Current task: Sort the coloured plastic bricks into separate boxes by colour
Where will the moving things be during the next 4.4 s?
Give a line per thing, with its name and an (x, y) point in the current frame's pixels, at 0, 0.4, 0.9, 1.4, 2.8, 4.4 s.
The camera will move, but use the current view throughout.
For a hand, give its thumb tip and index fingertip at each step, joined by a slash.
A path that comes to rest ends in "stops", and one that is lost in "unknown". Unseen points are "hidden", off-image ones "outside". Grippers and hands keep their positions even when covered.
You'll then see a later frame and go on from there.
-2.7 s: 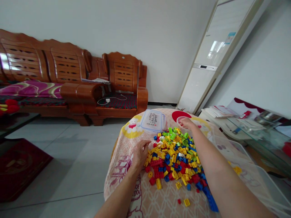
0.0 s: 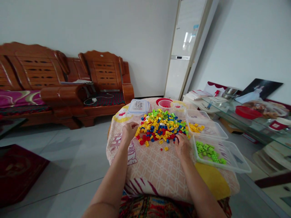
red plastic brick: (138, 137) (138, 138) (154, 122) hidden hidden hidden
left hand: (137, 126)/(138, 126) (140, 137)/(140, 136) (154, 124)/(155, 122) (157, 111)/(158, 107) (148, 126)/(150, 125) unknown

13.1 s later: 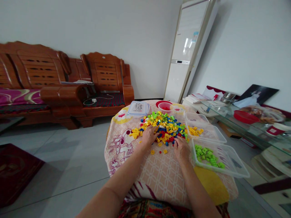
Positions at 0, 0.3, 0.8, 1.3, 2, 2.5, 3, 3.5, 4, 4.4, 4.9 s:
left hand: (158, 134)/(158, 128) (158, 135)/(160, 130) (151, 130)/(154, 129) (149, 130)/(151, 127) (152, 136)/(155, 135) (155, 128)/(156, 126) (160, 111)/(160, 109) (147, 133)/(150, 133) (159, 134)/(161, 132) (159, 133)/(161, 131) (159, 127)/(160, 126)

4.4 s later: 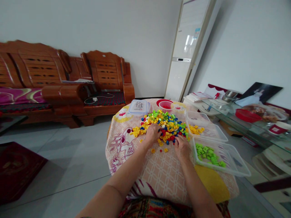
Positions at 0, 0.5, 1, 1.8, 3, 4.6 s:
left hand: (159, 132)/(161, 130) (160, 126)/(160, 125) (158, 112)/(158, 109) (160, 136)/(160, 134) (165, 108)/(166, 105) (167, 107)/(165, 102)

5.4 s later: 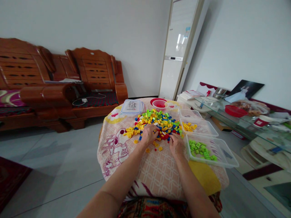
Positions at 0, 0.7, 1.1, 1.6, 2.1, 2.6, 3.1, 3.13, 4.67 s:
red plastic brick: hidden hidden hidden hidden (166, 137) (166, 136) (159, 103) (159, 103) hidden
left hand: (157, 132)/(160, 131) (159, 131)/(161, 130) (159, 114)/(162, 112) (164, 134)/(167, 133) (161, 132)/(164, 130) (165, 137)/(167, 135) (160, 106)/(160, 102) (159, 105)/(159, 101) (162, 104)/(162, 100)

